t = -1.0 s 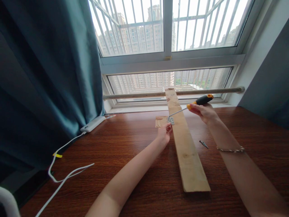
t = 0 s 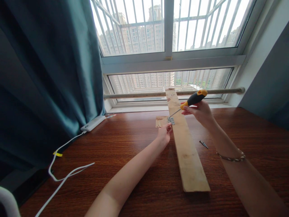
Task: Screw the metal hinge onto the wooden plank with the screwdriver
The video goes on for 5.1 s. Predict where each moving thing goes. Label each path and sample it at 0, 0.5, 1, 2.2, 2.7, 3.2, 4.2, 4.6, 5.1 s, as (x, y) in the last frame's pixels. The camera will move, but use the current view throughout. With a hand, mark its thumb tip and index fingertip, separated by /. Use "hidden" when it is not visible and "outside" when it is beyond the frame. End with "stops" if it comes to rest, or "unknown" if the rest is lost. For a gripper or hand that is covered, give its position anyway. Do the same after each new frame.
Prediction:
black and yellow screwdriver: (186, 105) (185, 107) (187, 105) (184, 106) (182, 112) (187, 108) (185, 110) (186, 108) (186, 108)
right hand: (182, 107)/(185, 104) (179, 108)/(186, 107) (184, 107)/(187, 102) (178, 107)/(183, 105) (175, 111)/(180, 111) (179, 110)/(181, 109) (177, 110)/(180, 109) (180, 110)/(182, 109) (179, 108)/(182, 108)

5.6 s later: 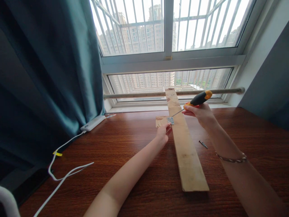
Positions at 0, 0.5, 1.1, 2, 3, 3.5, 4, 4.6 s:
black and yellow screwdriver: (189, 105) (189, 106) (188, 108) (205, 105) (202, 131) (205, 131) (203, 130) (203, 130)
dark metal screw: (202, 144) (202, 144) (202, 144) (202, 144) (202, 144) (202, 144) (204, 145) (176, 121)
right hand: (183, 106)/(186, 105) (181, 107)/(185, 110) (183, 113)/(183, 107) (201, 100)/(201, 104) (195, 129)/(200, 130) (199, 129)/(204, 129) (200, 144)/(199, 139) (175, 119)/(175, 119)

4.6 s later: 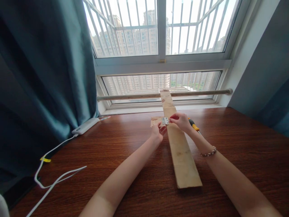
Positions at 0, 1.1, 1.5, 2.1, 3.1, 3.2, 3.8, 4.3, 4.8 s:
black and yellow screwdriver: (196, 128) (197, 130) (199, 117) (187, 108) (180, 108) (181, 109) (183, 109) (185, 109) (195, 114)
right hand: (169, 119)/(170, 119) (191, 129)/(194, 125) (196, 116)/(198, 117) (184, 106)/(185, 107) (180, 111)/(181, 107) (178, 111)/(181, 109) (181, 112)/(181, 106) (180, 107)/(181, 108) (191, 109)/(194, 108)

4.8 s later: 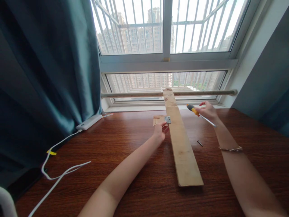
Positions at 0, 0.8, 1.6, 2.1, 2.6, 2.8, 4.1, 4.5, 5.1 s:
black and yellow screwdriver: (198, 114) (196, 125) (197, 126) (197, 127) (197, 127) (197, 127) (197, 127) (197, 125) (198, 103)
dark metal screw: (200, 143) (200, 143) (200, 143) (200, 143) (191, 131) (189, 127) (176, 113) hidden hidden
right hand: (194, 109)/(198, 107) (194, 122)/(197, 126) (194, 123)/(198, 127) (195, 127)/(197, 126) unknown

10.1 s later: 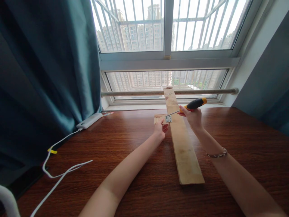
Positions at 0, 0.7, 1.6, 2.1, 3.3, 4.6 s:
black and yellow screwdriver: (186, 108) (186, 108) (199, 108) (220, 139) stops
left hand: (164, 119)/(164, 120) (163, 119)/(164, 120) (164, 119)/(164, 119) (164, 119)/(164, 119) (164, 119)/(163, 120) (157, 115)/(163, 118)
right hand: (180, 106)/(182, 109) (179, 107)/(182, 109) (198, 100)/(198, 106) (211, 132)/(216, 134) (210, 130)/(218, 138) (165, 134)/(160, 126)

